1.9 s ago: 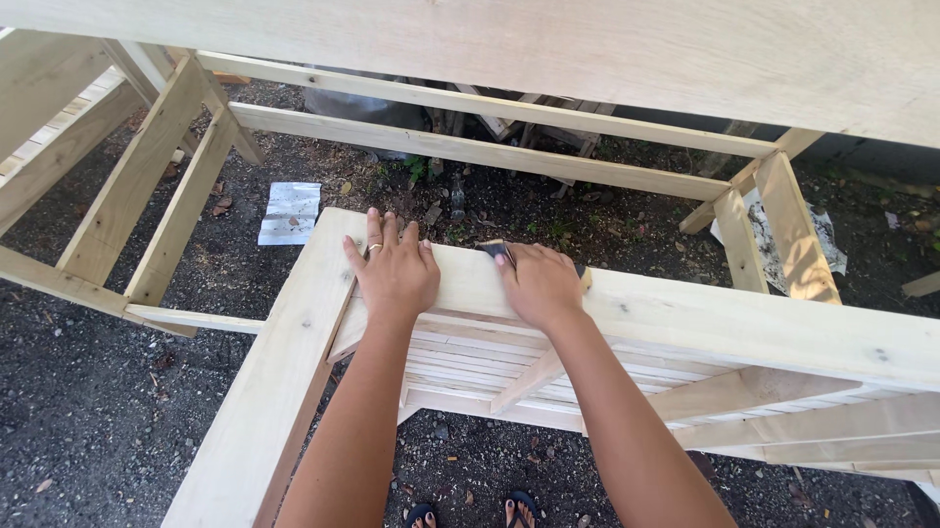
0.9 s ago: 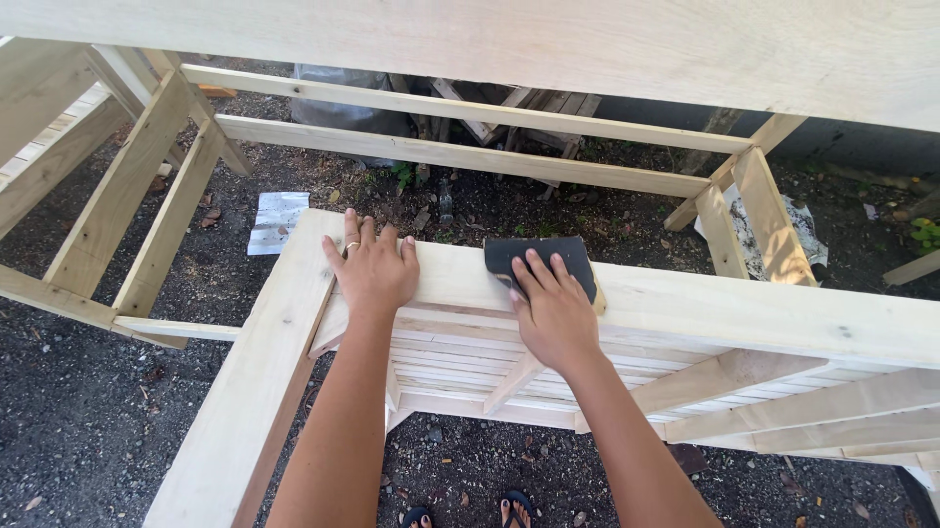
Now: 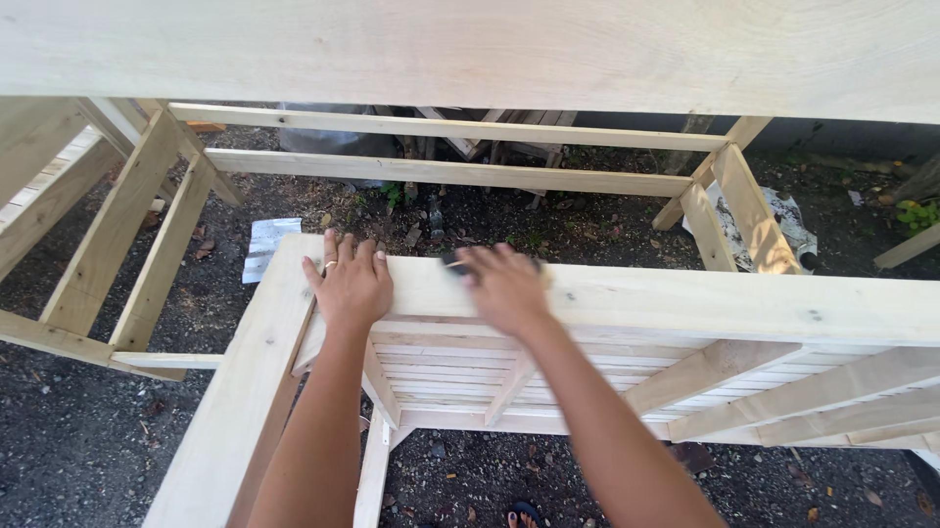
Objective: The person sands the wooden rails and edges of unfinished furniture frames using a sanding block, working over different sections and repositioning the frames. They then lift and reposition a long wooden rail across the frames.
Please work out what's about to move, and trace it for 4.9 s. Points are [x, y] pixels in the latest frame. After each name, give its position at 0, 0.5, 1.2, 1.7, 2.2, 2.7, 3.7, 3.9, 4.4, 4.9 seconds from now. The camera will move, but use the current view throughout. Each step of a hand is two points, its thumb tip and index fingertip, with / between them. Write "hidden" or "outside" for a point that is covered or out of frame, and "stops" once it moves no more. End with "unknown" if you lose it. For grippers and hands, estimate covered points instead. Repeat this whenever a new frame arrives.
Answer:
large black sandpaper sheet: [493, 265] [555, 276] [538, 211] [603, 275] [573, 272] [549, 267] [499, 258] [505, 259] [490, 257] [490, 261]
left hand: [378, 253]/[372, 239] [492, 272]/[482, 244] [426, 254]/[424, 226] [483, 260]/[477, 261] [478, 259]/[474, 261] [399, 268]/[386, 242] [398, 270]/[399, 254] stops
right hand: [466, 277]/[463, 252] [523, 280]/[522, 255] [547, 205]/[546, 227] [555, 263]/[555, 264] [528, 261]/[529, 254] [504, 258]/[502, 273] [466, 249]/[483, 274] [467, 251]/[481, 276] [463, 250]/[474, 272] [457, 252]/[468, 270]

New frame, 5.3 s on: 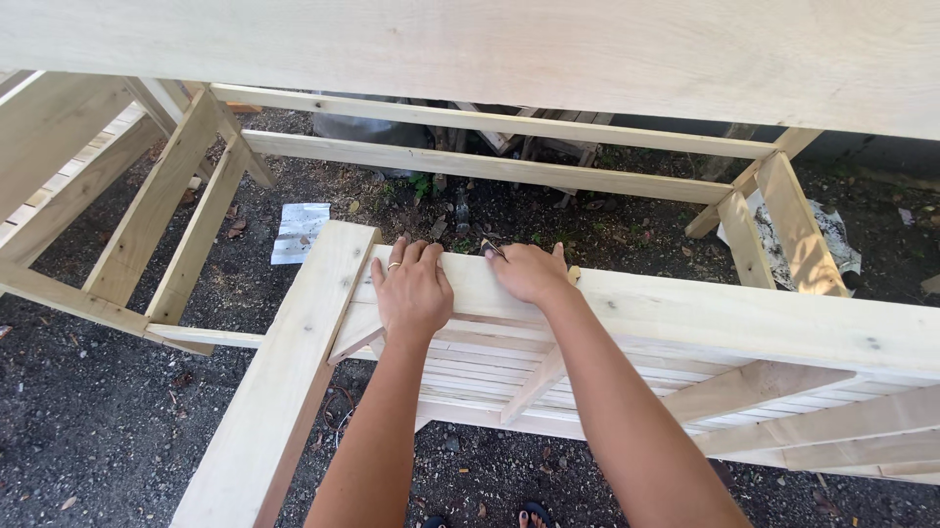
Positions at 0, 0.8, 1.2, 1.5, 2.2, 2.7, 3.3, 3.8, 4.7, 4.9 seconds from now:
large black sandpaper sheet: [529, 261] [568, 255] [572, 257] [572, 255] [571, 256] [571, 257] [568, 257] [547, 268] [537, 255] [523, 262]
left hand: [436, 266]/[437, 250] [508, 261]/[504, 261] [521, 263]/[509, 262] [521, 254]/[508, 260] [512, 262]/[501, 259] [499, 262]/[489, 258] [502, 254]/[496, 260] [424, 280]/[405, 250] [424, 274]/[395, 241] [421, 275]/[395, 242]
right hand: [493, 248]/[500, 264] [541, 242]/[544, 240] [542, 239]/[543, 243] [543, 240]/[543, 244] [542, 239]/[541, 246] [543, 240]/[541, 251] [541, 241]/[540, 257] [512, 265]/[510, 257] [506, 273]/[501, 249] [496, 268]/[494, 250]

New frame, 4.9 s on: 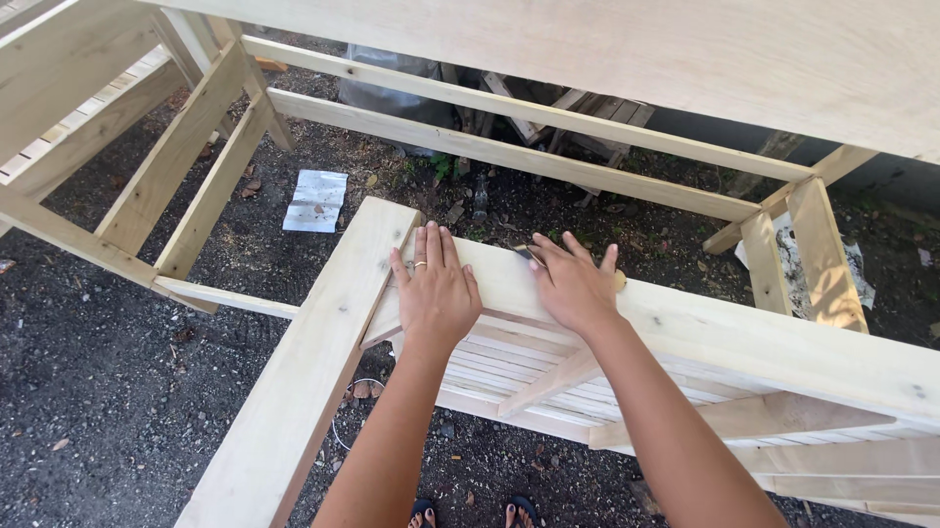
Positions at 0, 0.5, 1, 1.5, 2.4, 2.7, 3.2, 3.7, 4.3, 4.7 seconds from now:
large black sandpaper sheet: [568, 265] [572, 266] [571, 272] [549, 271] [642, 304] [530, 278] [878, 384] [512, 278] [449, 305] [461, 276]
left hand: [463, 267]/[438, 228] [466, 270]/[442, 230] [465, 274]/[442, 233] [465, 274]/[444, 234] [356, 274]/[332, 261] [358, 268]/[334, 257] [354, 270]/[331, 256] [342, 283]/[339, 259] [337, 263]/[336, 254] [338, 261]/[337, 254]
right hand: [540, 268]/[538, 248] [536, 288]/[530, 254] [536, 291]/[535, 258] [514, 287]/[517, 251] [605, 342]/[601, 298] [487, 318]/[491, 273] [802, 363]/[823, 332] [475, 311]/[472, 271] [415, 341]/[413, 297] [415, 299]/[420, 258]

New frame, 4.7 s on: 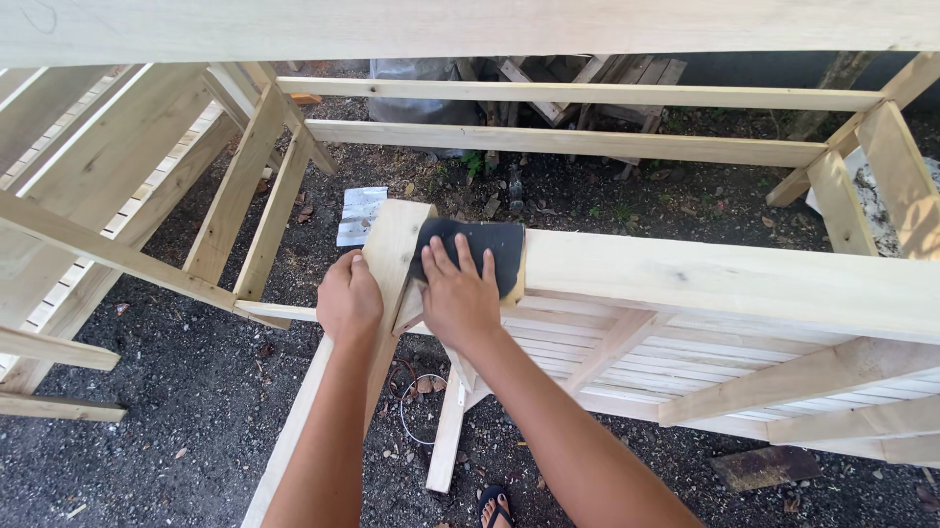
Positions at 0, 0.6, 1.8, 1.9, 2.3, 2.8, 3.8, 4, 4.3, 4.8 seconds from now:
large black sandpaper sheet: [470, 257] [476, 255] [798, 295] [613, 271] outside outside outside outside outside outside
left hand: [356, 258]/[357, 252] [353, 257]/[356, 252] [435, 263]/[396, 226] [505, 256]/[485, 214] [617, 269]/[604, 236] [910, 251]/[908, 225] [905, 255]/[869, 236] outside outside outside
right hand: [430, 284]/[431, 245] [434, 275]/[430, 236] [723, 284]/[750, 245] [581, 299]/[579, 268] outside outside outside outside outside outside

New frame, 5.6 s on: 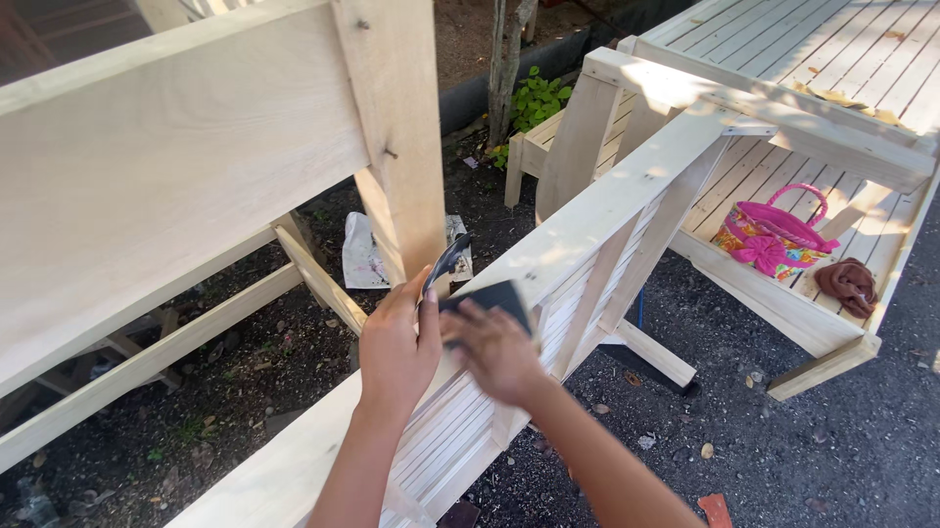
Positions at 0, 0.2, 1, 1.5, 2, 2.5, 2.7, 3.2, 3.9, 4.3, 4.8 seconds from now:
large black sandpaper sheet: [486, 311] [612, 239] [548, 259] [605, 195] [676, 147] [657, 153] [691, 122] [844, 99] [884, 132] [741, 88] outside
small tan-backed sandpaper piece: [444, 265] [448, 272] [541, 174] [544, 159] [599, 142] [655, 114] [677, 99] [680, 129] [693, 132] stops
left hand: [432, 291]/[430, 268] [438, 293]/[436, 269] [552, 183]/[539, 167] [551, 155]/[542, 145] [607, 141]/[599, 132] [672, 109]/[658, 100] [696, 104]/[682, 94] [711, 141]/[697, 120] [727, 127]/[698, 107] stops
right hand: [460, 355]/[450, 333] [569, 243]/[562, 224] [531, 303]/[516, 286] [600, 232]/[582, 202] [649, 178]/[642, 143] [650, 184]/[639, 179] [687, 143]/[672, 132] [834, 119]/[824, 92] [853, 153]/[837, 132] [719, 105]/[713, 87] outside

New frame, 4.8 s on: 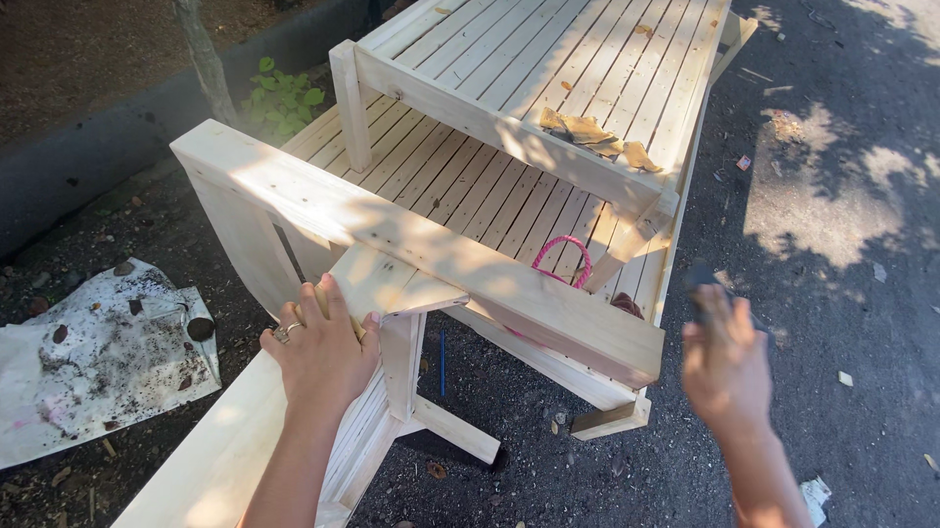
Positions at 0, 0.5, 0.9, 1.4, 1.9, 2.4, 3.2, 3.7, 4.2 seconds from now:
large black sandpaper sheet: [712, 298] [449, 275] [433, 292] [413, 294] [384, 272] [388, 276] [505, 304] [528, 282] [647, 346]
small tan-backed sandpaper piece: [335, 315] [333, 311] [329, 312] [325, 316] [320, 311] [314, 314] [302, 310] [367, 276] [364, 289]
left hand: [371, 316]/[323, 277] [361, 318]/[322, 278] [354, 317]/[311, 278] [342, 317]/[311, 284] [344, 319]/[306, 284] [338, 323]/[303, 286] [329, 312]/[294, 281] [432, 285]/[394, 244] [429, 294]/[394, 253]
right hand: [692, 330]/[705, 293] [419, 313]/[403, 281] [391, 322]/[378, 292] [375, 326]/[369, 286] [362, 311]/[353, 277] [363, 317]/[352, 278] [506, 347]/[476, 296] [490, 320]/[483, 265] [609, 386]/[588, 335]

